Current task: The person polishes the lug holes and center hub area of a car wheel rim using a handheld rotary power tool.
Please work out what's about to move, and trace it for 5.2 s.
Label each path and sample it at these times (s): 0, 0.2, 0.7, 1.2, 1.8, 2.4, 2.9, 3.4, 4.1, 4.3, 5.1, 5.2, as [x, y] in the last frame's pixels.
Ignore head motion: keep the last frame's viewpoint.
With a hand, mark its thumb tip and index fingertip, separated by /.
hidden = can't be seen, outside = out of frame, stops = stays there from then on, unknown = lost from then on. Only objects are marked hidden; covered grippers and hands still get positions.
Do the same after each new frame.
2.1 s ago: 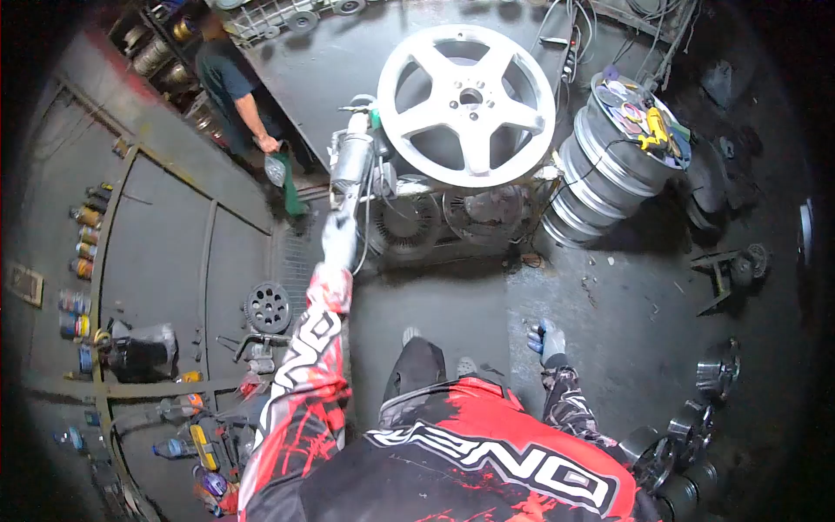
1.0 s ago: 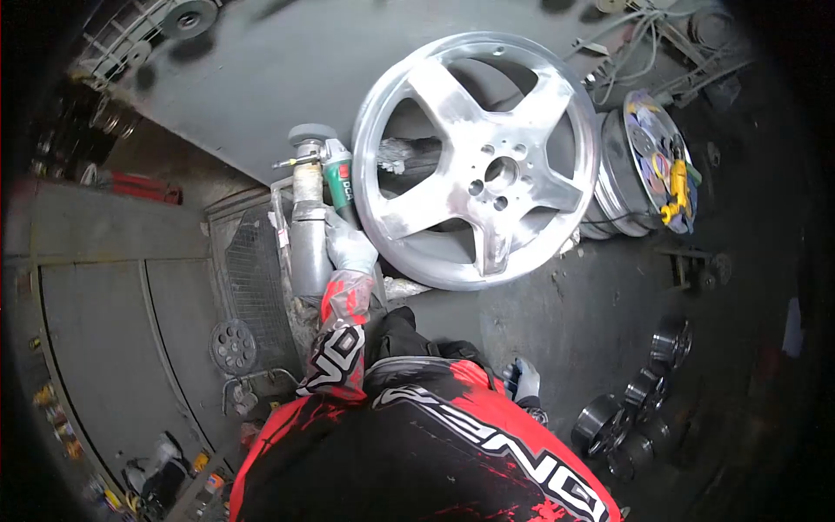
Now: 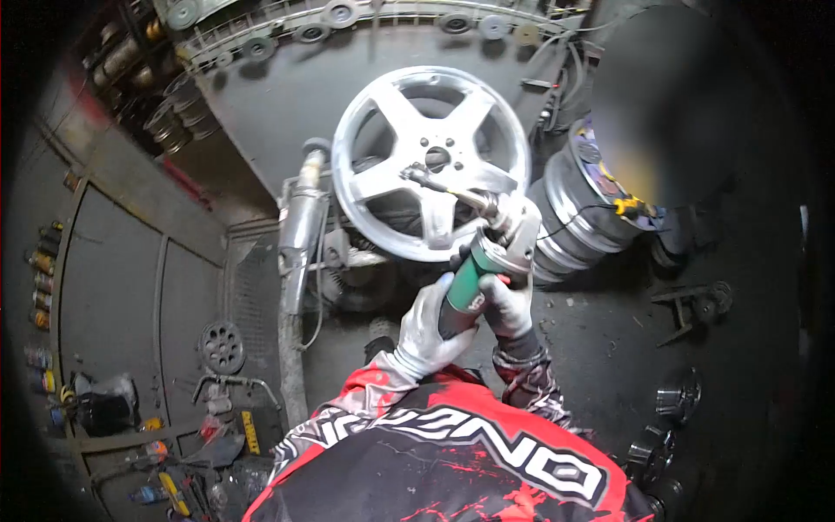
green angle grinder with polishing bit: [475, 277] [537, 307] [576, 299] [497, 183] [471, 157] stops
left hand: [470, 326]/[446, 271] [503, 351]/[499, 293] [533, 357]/[537, 296] [485, 213]/[503, 205] [478, 189]/[491, 180] [483, 194]/[493, 184] [479, 188]/[490, 180] [484, 197]/[495, 183] [479, 179]/[491, 170] stops
right hand: [475, 277]/[476, 242] [536, 303]/[528, 267] [583, 326]/[549, 280] [486, 236]/[515, 203] [462, 197]/[488, 167] [460, 200]/[485, 174] [459, 203]/[484, 183] [461, 206]/[487, 181] [464, 202]/[481, 186] [468, 206]/[485, 187] [463, 209]/[485, 190] [461, 209]/[486, 190]

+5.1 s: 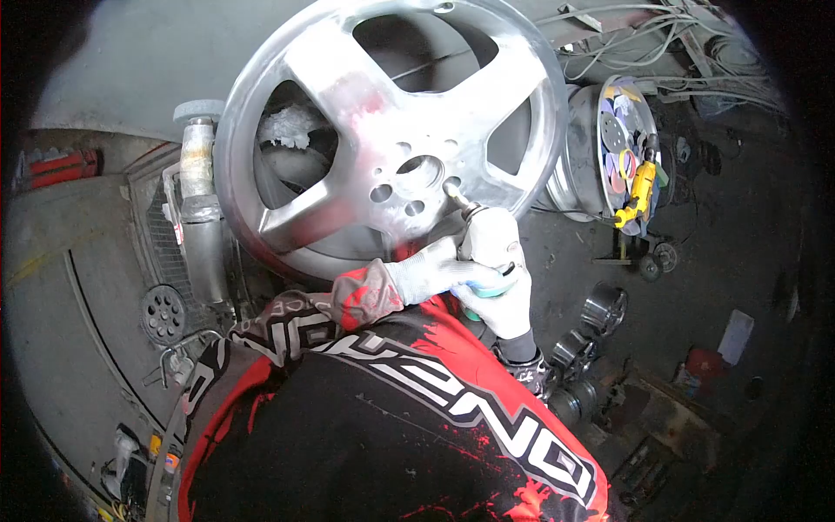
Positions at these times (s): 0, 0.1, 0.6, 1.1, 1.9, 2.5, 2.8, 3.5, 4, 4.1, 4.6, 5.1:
left hand: [489, 276]/[506, 242] [490, 275]/[510, 242] [484, 277]/[506, 253] [485, 279]/[508, 259] [496, 274]/[506, 255] [505, 290]/[516, 262] [494, 288]/[516, 268] [491, 268]/[504, 244] [489, 262]/[502, 240] [487, 263]/[501, 242] [485, 266]/[499, 242] [476, 273]/[493, 248]
right hand: [455, 288]/[487, 239] [451, 287]/[488, 238] [448, 284]/[488, 241] [452, 283]/[489, 244] [454, 286]/[490, 246] [459, 286]/[501, 239] [454, 290]/[493, 237] [453, 283]/[480, 235] [443, 274]/[485, 224] [443, 270]/[484, 223] [444, 273]/[483, 227] [438, 274]/[481, 230]

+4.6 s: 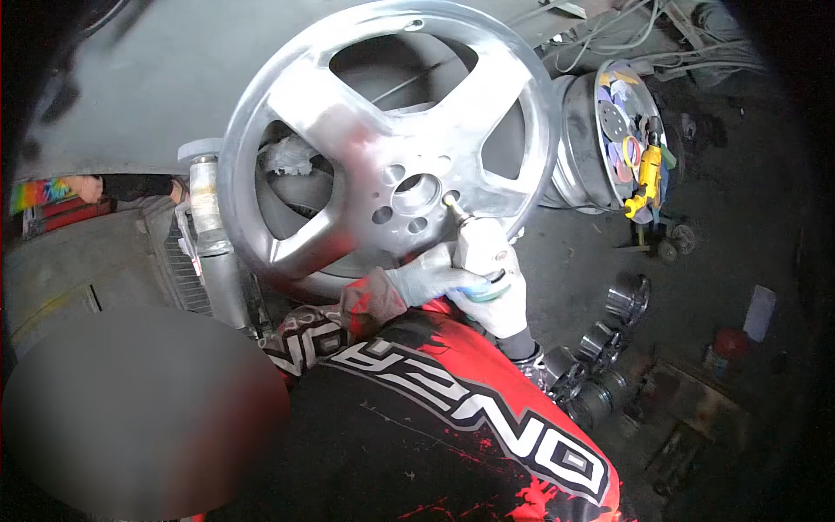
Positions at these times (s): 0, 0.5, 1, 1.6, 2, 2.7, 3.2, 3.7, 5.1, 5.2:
green angle grinder with polishing bit: [481, 260] [484, 258] [479, 258] [488, 252] [489, 242] [491, 251] [499, 258] [498, 264] [488, 261] [488, 257]
left hand: [487, 277]/[501, 251] [481, 284]/[496, 256] [483, 278]/[498, 249] [482, 277]/[499, 260] [488, 263]/[503, 237] [495, 271]/[492, 222] [505, 280]/[510, 236] [502, 285]/[508, 245] [491, 283]/[501, 242] [491, 278]/[502, 243]
right hand: [449, 286]/[485, 237] [445, 287]/[483, 240] [449, 288]/[485, 235] [457, 276]/[490, 230] [466, 278]/[491, 220] [477, 286]/[493, 228] [479, 290]/[502, 230] [469, 297]/[498, 232] [456, 294]/[486, 242] [458, 287]/[489, 237]

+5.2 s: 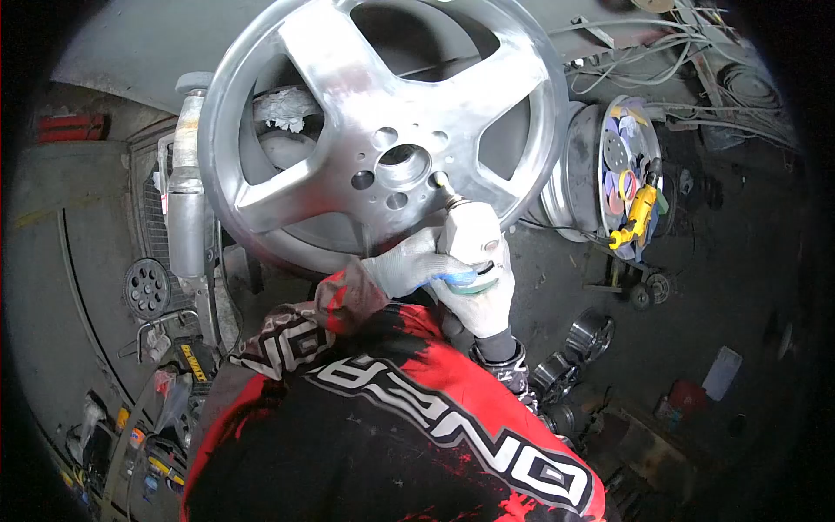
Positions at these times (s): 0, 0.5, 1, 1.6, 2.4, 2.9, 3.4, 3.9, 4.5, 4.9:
green angle grinder with polishing bit: [471, 247] [469, 246] [464, 248] [467, 243] [457, 244] [455, 248] [449, 247] [448, 244] [452, 244] [449, 234]
left hand: [472, 268]/[490, 234] [467, 264]/[486, 240] [461, 264]/[482, 240] [460, 262]/[481, 231] [451, 265]/[468, 237] [442, 272]/[465, 234] [432, 270]/[448, 235] [430, 267]/[443, 227] stops
right hand: [432, 273]/[475, 227] [427, 270]/[477, 223] [426, 274]/[483, 221] [431, 270]/[484, 216] [429, 272]/[481, 218] [436, 275]/[487, 221] [438, 273]/[484, 221] [443, 276]/[488, 217] [445, 271]/[495, 217] [437, 260]/[483, 209]

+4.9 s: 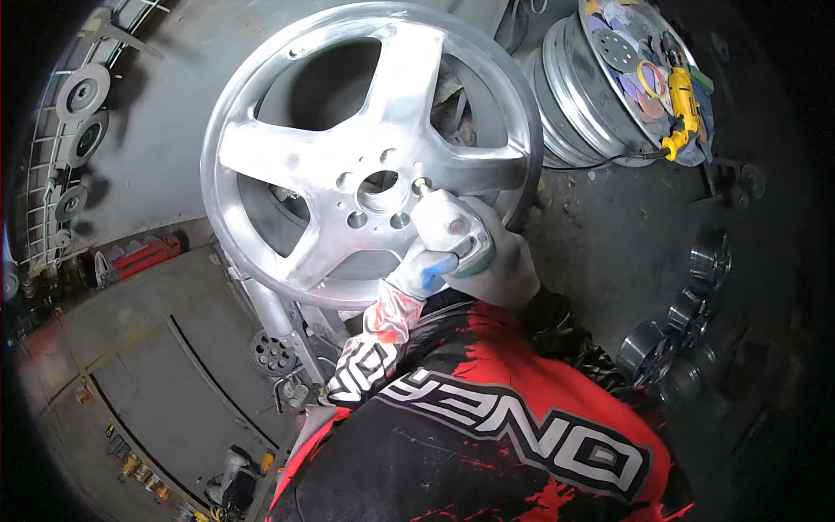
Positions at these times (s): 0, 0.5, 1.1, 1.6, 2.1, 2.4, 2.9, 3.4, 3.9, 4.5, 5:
green angle grinder with polishing bit: [454, 232] [462, 240] [528, 293] [591, 307] [568, 355] [578, 347] [565, 349] [552, 323] [538, 315] [558, 341] [551, 380]
left hand: [451, 265]/[463, 224] [458, 265]/[472, 220] [533, 308]/[538, 265] [399, 336]/[373, 314] [430, 319]/[430, 308] [476, 338]/[475, 326] [437, 323]/[425, 311] [474, 298]/[448, 266] [515, 329]/[502, 298] [558, 374]/[538, 341] [492, 392]/[492, 378]
right hand: [444, 264]/[466, 197] [451, 273]/[470, 203] [519, 322]/[526, 244] [626, 310]/[545, 238] [546, 378]/[551, 339] [549, 371]/[574, 321] [551, 369]/[552, 319] [553, 336]/[547, 297] [531, 341]/[531, 294] [565, 357]/[554, 314] [563, 380]/[554, 344]

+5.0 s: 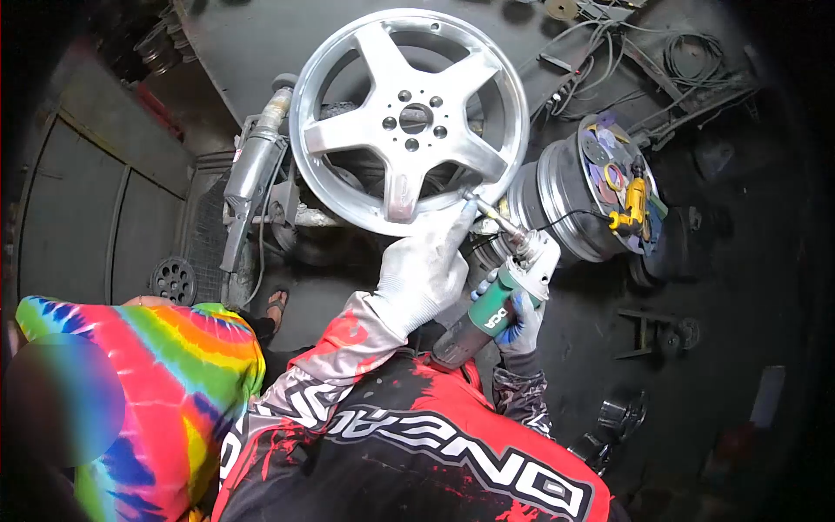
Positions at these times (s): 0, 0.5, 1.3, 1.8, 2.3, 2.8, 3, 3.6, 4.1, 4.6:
green angle grinder with polishing bit: [500, 303] [507, 293] [433, 285] [423, 274] [423, 271] [461, 261] [510, 253] [543, 277] [545, 331] [569, 340]
left hand: [453, 251]/[472, 198] [491, 339]/[479, 303] [395, 258]/[431, 268] [394, 249]/[415, 253] [387, 249]/[413, 253] [418, 240]/[441, 245] [490, 269]/[489, 248] [532, 288]/[504, 262] [411, 260]/[416, 227] [404, 255]/[409, 212]
right hand: [517, 289]/[509, 262] [513, 280]/[531, 252] [427, 301]/[441, 257] [424, 287]/[433, 250] [429, 283]/[436, 246] [450, 281]/[463, 239] [488, 273]/[492, 241] [587, 286]/[540, 226] [594, 334]/[558, 267] [612, 349]/[584, 281]

